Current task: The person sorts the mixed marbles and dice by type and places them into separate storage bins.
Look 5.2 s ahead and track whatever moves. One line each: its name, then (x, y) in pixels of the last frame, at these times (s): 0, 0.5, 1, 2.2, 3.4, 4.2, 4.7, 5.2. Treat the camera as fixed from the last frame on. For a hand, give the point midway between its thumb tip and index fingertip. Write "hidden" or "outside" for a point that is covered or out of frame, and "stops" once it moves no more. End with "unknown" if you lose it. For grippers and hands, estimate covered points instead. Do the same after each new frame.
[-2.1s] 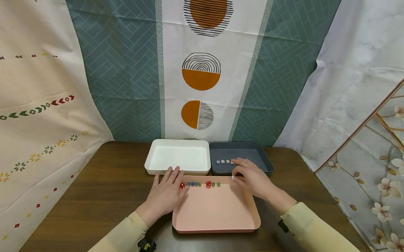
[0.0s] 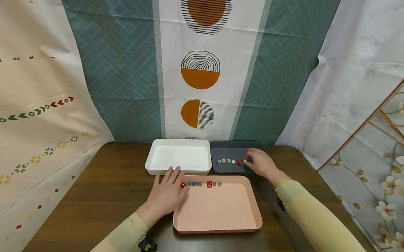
right hand: (244, 163) (244, 164) (244, 164) (244, 162) (231, 168) (221, 175) (216, 179) (212, 182)

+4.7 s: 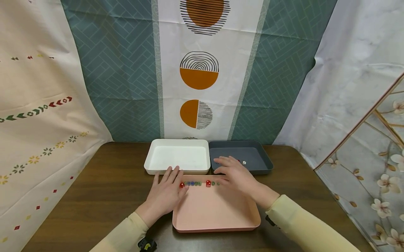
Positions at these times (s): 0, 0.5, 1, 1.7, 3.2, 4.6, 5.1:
red die: (208, 183) (208, 183) (208, 183) (208, 183) (210, 186) (232, 172) (242, 167)
right hand: (215, 178) (211, 182) (209, 181) (206, 184) (208, 187) (232, 176) (241, 170)

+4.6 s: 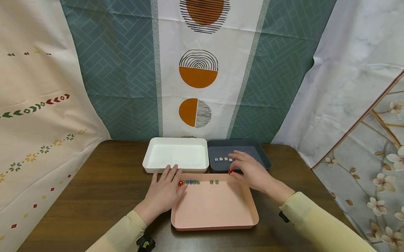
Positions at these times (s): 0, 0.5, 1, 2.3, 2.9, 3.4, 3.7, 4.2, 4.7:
red die: (231, 171) (241, 166) (247, 161) stops
right hand: (230, 175) (240, 169) (246, 164) (248, 161) (247, 163) (247, 164) (247, 163) (245, 162) (240, 160)

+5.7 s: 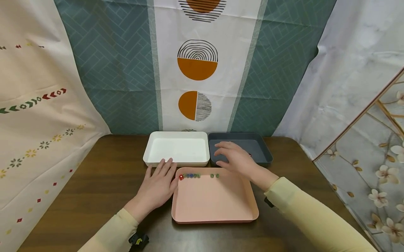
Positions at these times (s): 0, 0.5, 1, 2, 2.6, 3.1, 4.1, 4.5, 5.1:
small red die: (181, 177) (181, 177) (181, 177) (181, 177) (181, 178) (181, 178) (201, 168) (211, 164) (232, 157)
right hand: (215, 160) (201, 168) (189, 173) (178, 179) (179, 180) (178, 179) (199, 171) (211, 166) (231, 162)

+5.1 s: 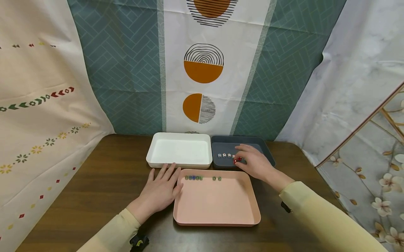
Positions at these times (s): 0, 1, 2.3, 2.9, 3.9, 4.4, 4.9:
small red die: (235, 160) (258, 156) (257, 160) hidden (257, 160) stops
right hand: (234, 165) (256, 158) (256, 159) (245, 168) (236, 175) stops

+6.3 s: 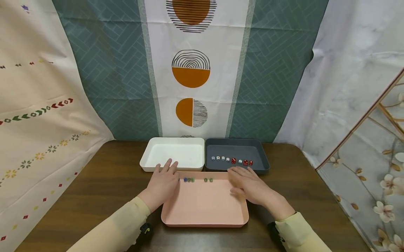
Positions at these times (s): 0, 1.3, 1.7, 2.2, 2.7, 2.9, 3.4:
green glass marble: hidden (177, 165) (181, 159) (180, 156) (178, 155) stops
left hand: (172, 181) (176, 167) (179, 160) (178, 157) (175, 157) stops

